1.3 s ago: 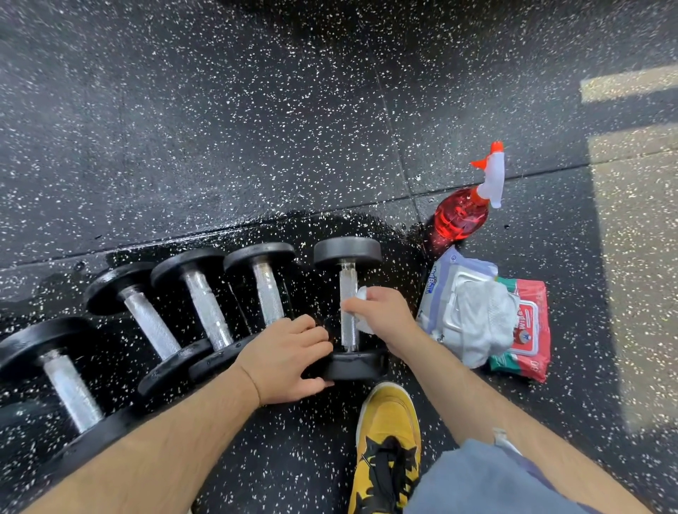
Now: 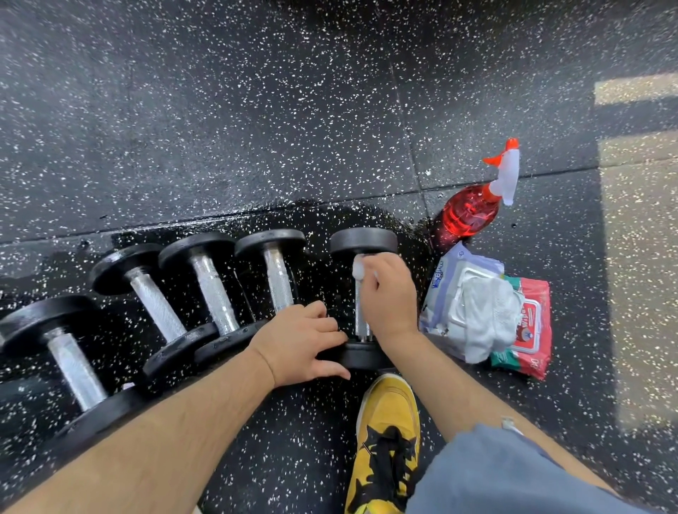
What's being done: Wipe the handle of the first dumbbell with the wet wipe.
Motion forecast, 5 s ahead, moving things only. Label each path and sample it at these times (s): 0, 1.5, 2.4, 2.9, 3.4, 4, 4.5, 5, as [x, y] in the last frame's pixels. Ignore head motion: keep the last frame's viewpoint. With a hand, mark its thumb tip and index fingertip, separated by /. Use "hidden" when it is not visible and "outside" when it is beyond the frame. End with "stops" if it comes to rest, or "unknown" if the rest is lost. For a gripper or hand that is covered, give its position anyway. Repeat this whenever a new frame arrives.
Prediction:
white wet wipe: [360, 267] [358, 275] [355, 273] [350, 273] [352, 267] [355, 271] [367, 278] [370, 281]
right hand: [370, 267]/[361, 270] [367, 278]/[360, 270] [369, 278]/[359, 278] [363, 283]/[350, 281] [367, 279]/[355, 275] [365, 274]/[359, 268] [378, 283]/[377, 298] [378, 280]/[370, 293]

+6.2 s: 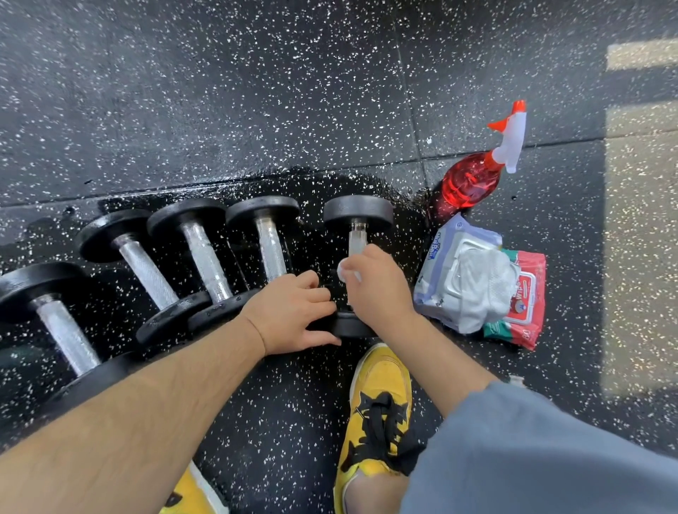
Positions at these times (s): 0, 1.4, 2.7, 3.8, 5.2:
white wet wipe: [345, 270] [366, 262] [345, 286] [348, 286] [344, 304]
right hand: [356, 272]/[346, 276] [371, 257]/[375, 266] [347, 280]/[347, 284] [354, 282]/[349, 286] [347, 299]/[344, 311]

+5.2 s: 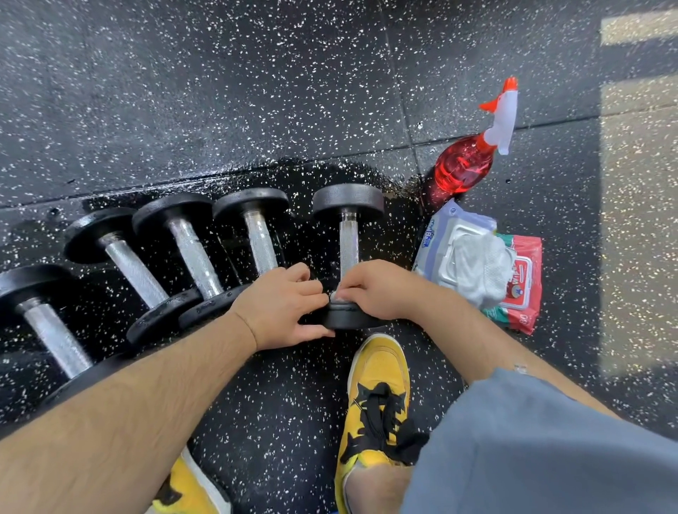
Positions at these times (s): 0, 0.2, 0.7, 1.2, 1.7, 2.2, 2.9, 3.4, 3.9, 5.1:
white wet wipe: [338, 297] [352, 298] [355, 298] [354, 297] [347, 238] [343, 234] [351, 246] [368, 245] [349, 244] [334, 226]
left hand: [334, 330]/[317, 305] [333, 329]/[315, 306] [333, 331]/[315, 306] [333, 330]/[314, 306] [334, 331]/[316, 305] [333, 329]/[316, 303] [334, 329]/[315, 306] [335, 336]/[324, 292] [331, 331]/[319, 295] [332, 329]/[312, 306]
right hand: [340, 291]/[338, 303] [354, 292]/[354, 300] [358, 290]/[360, 296] [355, 292]/[357, 299] [364, 232]/[358, 244] [361, 247]/[358, 252] [350, 235]/[368, 257] [345, 249]/[374, 255] [326, 246]/[348, 261] [346, 231]/[336, 226]

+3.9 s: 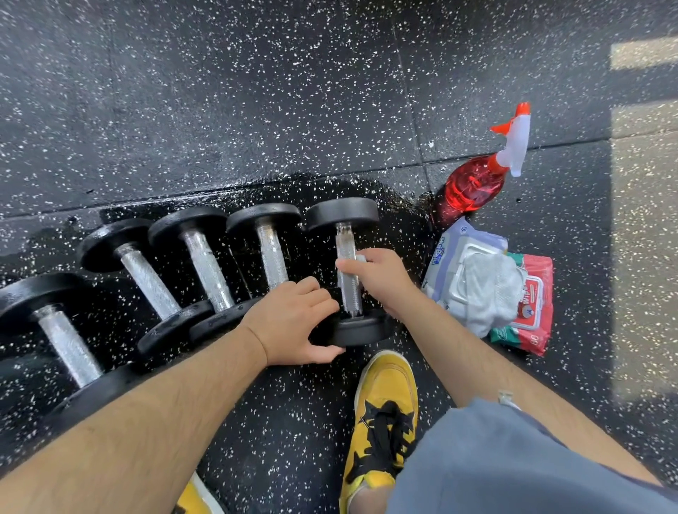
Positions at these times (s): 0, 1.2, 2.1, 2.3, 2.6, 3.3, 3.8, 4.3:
white wet wipe: [360, 261] [345, 242] [334, 236] [350, 239] [357, 252] [348, 248] [346, 240] [340, 262]
left hand: [341, 348]/[328, 310] [341, 345]/[322, 321] stops
right hand: [337, 262]/[359, 278] [357, 248]/[347, 242] [348, 251]/[336, 243] [360, 241]/[355, 246] [369, 260]/[364, 262] [353, 254]/[342, 252] [350, 242]/[341, 239] [349, 266]/[338, 262]

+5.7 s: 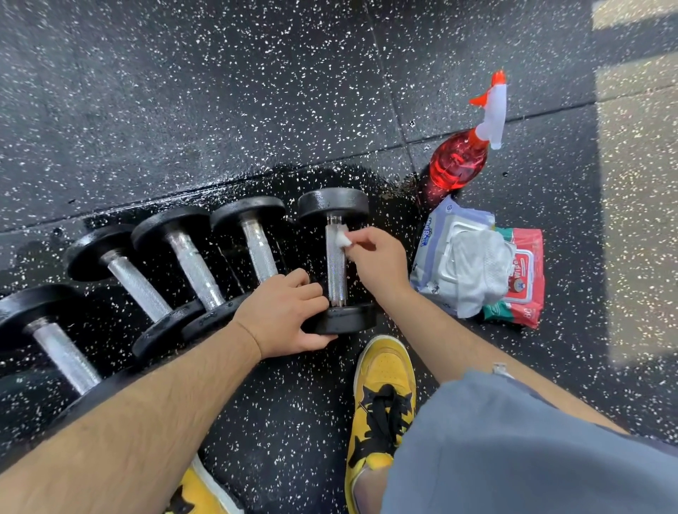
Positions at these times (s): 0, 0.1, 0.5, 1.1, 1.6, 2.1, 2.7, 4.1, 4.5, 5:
white wet wipe: [342, 238] [344, 247] [348, 251] [325, 260] [343, 267] [337, 265] [326, 275] [342, 292] [347, 292] [337, 285]
right hand: [348, 244]/[343, 240] [350, 258]/[346, 252] [351, 262]/[347, 255] [338, 257]/[325, 256] [360, 275]/[348, 274] [348, 267]/[339, 267] [340, 272]/[327, 274] [343, 297]/[355, 307] [361, 295]/[373, 298] [330, 294]/[352, 314]

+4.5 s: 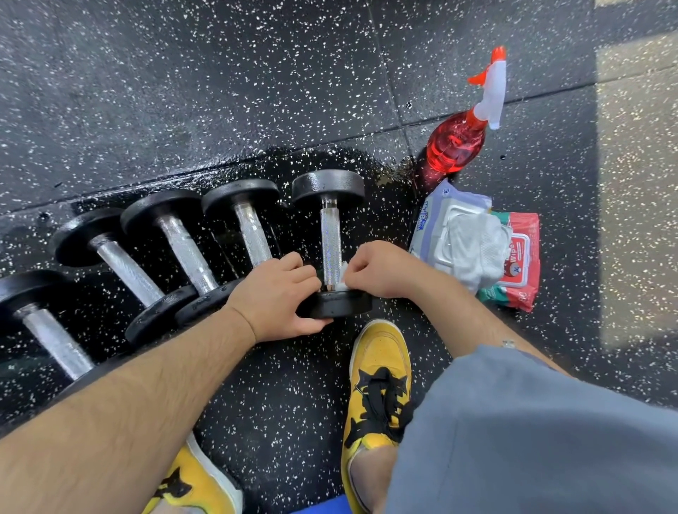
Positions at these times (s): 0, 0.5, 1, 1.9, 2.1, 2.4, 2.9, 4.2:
white wet wipe: [342, 277] [333, 270] [323, 264] [338, 251] [332, 223] [322, 221] [334, 241] [350, 215]
right hand: [356, 280]/[369, 283] [326, 278]/[347, 298] [336, 255]/[336, 265] [334, 255]/[339, 254] [332, 226]/[338, 223] [321, 228]/[332, 230] [324, 254]/[347, 258] [357, 209]/[352, 222]

